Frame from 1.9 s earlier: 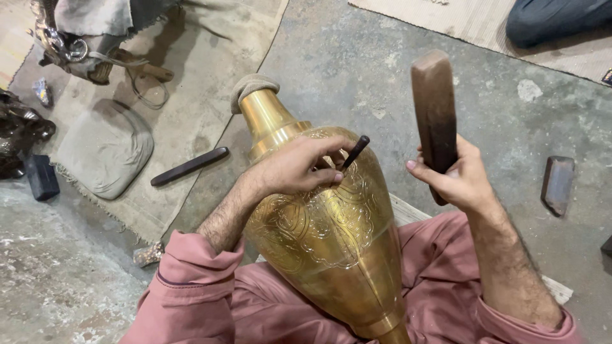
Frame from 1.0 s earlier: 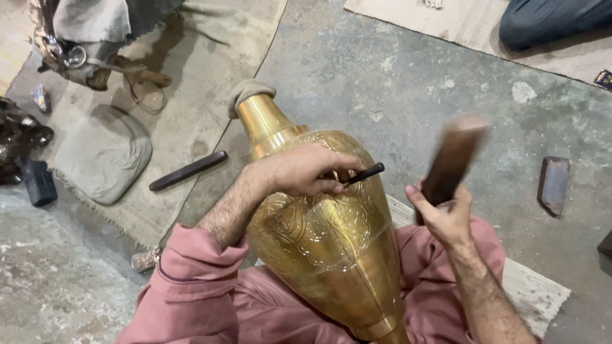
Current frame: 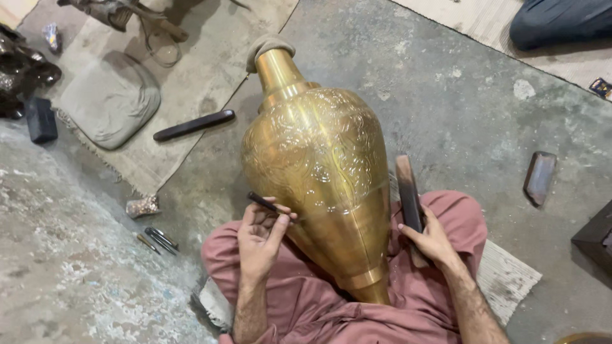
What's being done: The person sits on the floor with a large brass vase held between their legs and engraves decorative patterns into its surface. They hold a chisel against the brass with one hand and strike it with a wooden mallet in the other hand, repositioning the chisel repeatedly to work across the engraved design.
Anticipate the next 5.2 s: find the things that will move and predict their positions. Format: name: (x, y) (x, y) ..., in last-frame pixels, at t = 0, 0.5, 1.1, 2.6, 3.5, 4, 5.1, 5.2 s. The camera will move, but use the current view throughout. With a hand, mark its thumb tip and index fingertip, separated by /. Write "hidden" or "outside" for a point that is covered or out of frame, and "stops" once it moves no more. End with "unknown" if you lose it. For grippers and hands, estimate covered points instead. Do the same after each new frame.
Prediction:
small dark metal chisel: (269, 205) (290, 196) (307, 164) (320, 165) (332, 164) (346, 173) (311, 164) (314, 166)
flat two-tone wooden mallet: (411, 208) (405, 201) (434, 166) (319, 139) (372, 128) (387, 163) (313, 125) (334, 139)
left hand: (284, 219)/(274, 201) (305, 208)/(294, 190) (319, 178)/(310, 157) (321, 180)/(314, 156) (325, 183)/(331, 158) (329, 188)/(344, 165) (318, 179)/(309, 159) (317, 179)/(310, 158)
right hand: (390, 219)/(409, 192) (393, 210)/(403, 182) (425, 212)/(434, 177) (357, 139)/(354, 123) (392, 156)/(403, 135) (413, 185)/(420, 162) (346, 136)/(351, 111) (372, 137)/(377, 125)

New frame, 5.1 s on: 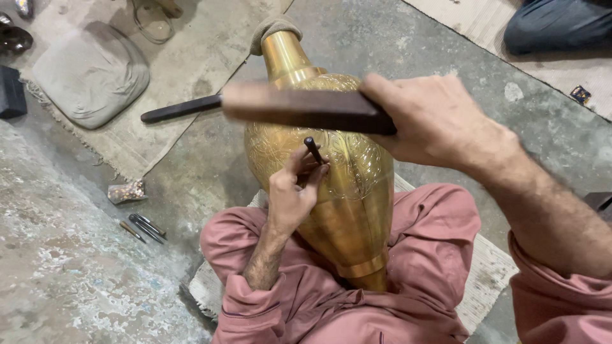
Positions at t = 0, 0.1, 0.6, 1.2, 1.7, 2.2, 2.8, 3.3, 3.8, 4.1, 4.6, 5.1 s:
small dark metal chisel: (315, 152) (318, 154) (328, 157) (324, 153) (334, 155) (343, 160) (343, 166) (337, 162) (308, 166) (311, 171) (321, 167) (330, 165)
flat two-tone wooden mallet: (327, 110) (343, 127) (361, 127) (353, 114) (371, 122) (433, 136) (381, 157) (376, 144) (342, 134) (355, 144) (359, 141) (384, 146)
left hand: (320, 168)/(314, 147) (319, 168)/(314, 146) (322, 170)/(322, 144) (325, 171)/(321, 145) (328, 171)/(333, 143) (328, 178)/(346, 152) (325, 179)/(350, 150) (325, 178)/(337, 151) (317, 180)/(311, 160) (319, 180)/(310, 162) (319, 184)/(320, 161) (323, 180)/(326, 157)
right hand: (360, 123)/(368, 97) (382, 126)/(388, 115) (388, 130)/(381, 114) (381, 136)/(388, 104) (396, 143)/(401, 117) (405, 174)/(418, 153) (406, 173)/(407, 156) (399, 162)/(405, 145) (376, 137)/(381, 127) (376, 139)/(380, 131) (393, 146)/(396, 135) (408, 156)/(410, 138)

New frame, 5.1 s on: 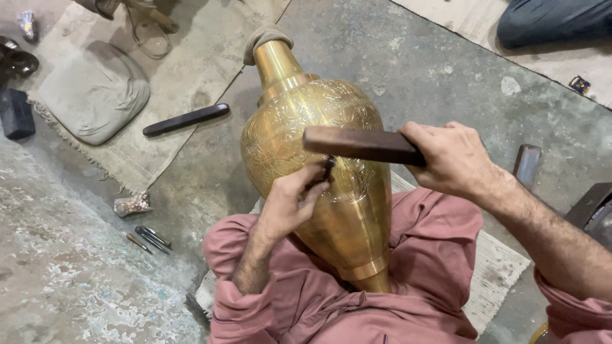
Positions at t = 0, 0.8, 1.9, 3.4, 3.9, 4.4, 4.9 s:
small dark metal chisel: (327, 169) (309, 163) (312, 160) (345, 173) (356, 188) (352, 197) (354, 201)
flat two-tone wooden mallet: (380, 147) (337, 129) (334, 126) (389, 163) (438, 212) (402, 214) (437, 225)
left hand: (321, 184)/(322, 161) (316, 176)/(307, 156) (317, 176)/(311, 155) (330, 188)/(348, 163) (325, 197)/(364, 184) (326, 192)/(359, 189) (323, 192)/(359, 192)
right hand: (405, 157)/(405, 139) (358, 122)/(359, 114) (355, 126)/(355, 116) (411, 175)/(415, 163) (404, 206)/(417, 200) (401, 226)/(413, 208) (403, 212)/(411, 209)

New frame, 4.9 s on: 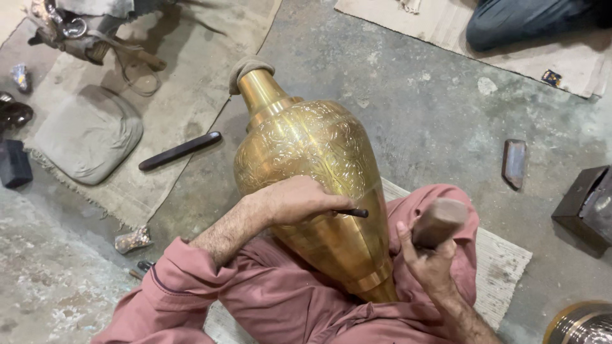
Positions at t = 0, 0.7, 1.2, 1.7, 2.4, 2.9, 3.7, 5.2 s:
small dark metal chisel: (351, 212) (299, 182) (300, 179) (301, 177) (302, 177) (309, 178) (325, 180) (312, 187)
flat two-tone wooden mallet: (435, 227) (375, 153) (302, 121) (313, 141) (303, 144) (302, 132) (358, 142) (353, 152)
left hand: (320, 207)/(355, 203) (314, 194)/(304, 178) (313, 191)/(301, 171) (313, 190)/(303, 173) (315, 191)/(303, 173) (315, 193)/(307, 176) (319, 201)/(327, 174) (316, 203)/(310, 186)
right hand: (400, 218)/(408, 214) (402, 156)/(402, 145) (337, 141)/(339, 111) (347, 138)/(345, 127) (344, 139)/(338, 129) (337, 143)/(340, 125) (391, 155)/(387, 142) (377, 151)/(379, 144)

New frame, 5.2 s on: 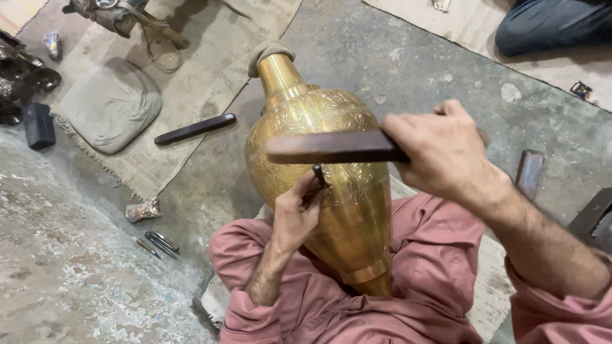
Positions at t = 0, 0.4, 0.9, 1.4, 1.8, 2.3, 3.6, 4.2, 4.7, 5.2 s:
small dark metal chisel: (319, 177) (306, 188) (323, 174) (330, 173) (350, 181) (357, 189) (314, 193) (318, 193) (317, 177) (319, 176)
flat two-tone wooden mallet: (363, 145) (366, 153) (367, 139) (356, 141) (392, 169) (431, 188) (341, 166) (367, 160) (374, 146) (319, 145)
left hand: (322, 193)/(318, 176) (320, 194)/(313, 186) (328, 187)/(321, 166) (325, 192)/(326, 172) (337, 197)/(354, 172) (330, 201)/(357, 184) (324, 198)/(314, 190) (328, 199)/(320, 190) (327, 190)/(317, 172) (323, 193)/(319, 175)
right hand: (387, 146)/(390, 139) (363, 146)/(371, 141) (383, 148)/(387, 131) (376, 146)/(379, 137) (399, 176)/(406, 166) (402, 197)/(414, 188) (355, 157)/(359, 149) (367, 157)/(372, 148) (401, 149)/(396, 134) (360, 143)/(359, 138)

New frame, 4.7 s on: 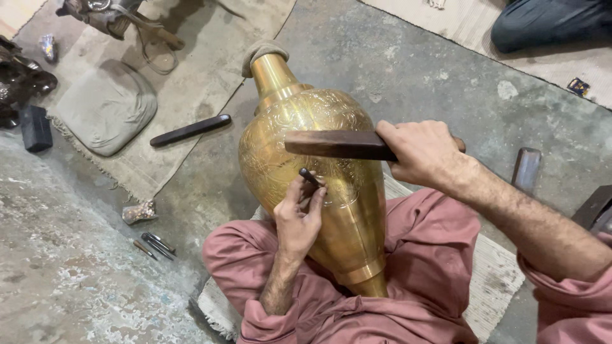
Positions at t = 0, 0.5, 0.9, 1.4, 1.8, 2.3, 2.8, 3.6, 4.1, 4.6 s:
small dark metal chisel: (311, 178) (313, 176) (320, 175) (334, 181) (346, 186) (308, 180) (279, 167) (288, 162) (286, 169) (287, 176)
flat two-tone wooden mallet: (368, 145) (311, 145) (338, 130) (374, 163) (398, 184) (385, 180) (376, 124) (277, 111) (287, 138) (289, 144)
left hand: (321, 190)/(311, 172) (317, 193)/(313, 175) (324, 192)/(317, 169) (322, 196)/(333, 167) (333, 200)/(351, 179) (321, 191)/(314, 175) (297, 177)/(284, 161) (303, 174)/(292, 157) (304, 175)/(294, 167) (305, 179)/(294, 169)
right hand: (395, 149)/(390, 133) (352, 143)/(352, 138) (367, 149)/(365, 138) (396, 170)/(398, 158) (410, 196)/(415, 185) (399, 199)/(404, 184) (382, 156)/(396, 130) (325, 123)/(325, 103) (317, 128)/(322, 120) (313, 129)/(316, 120)

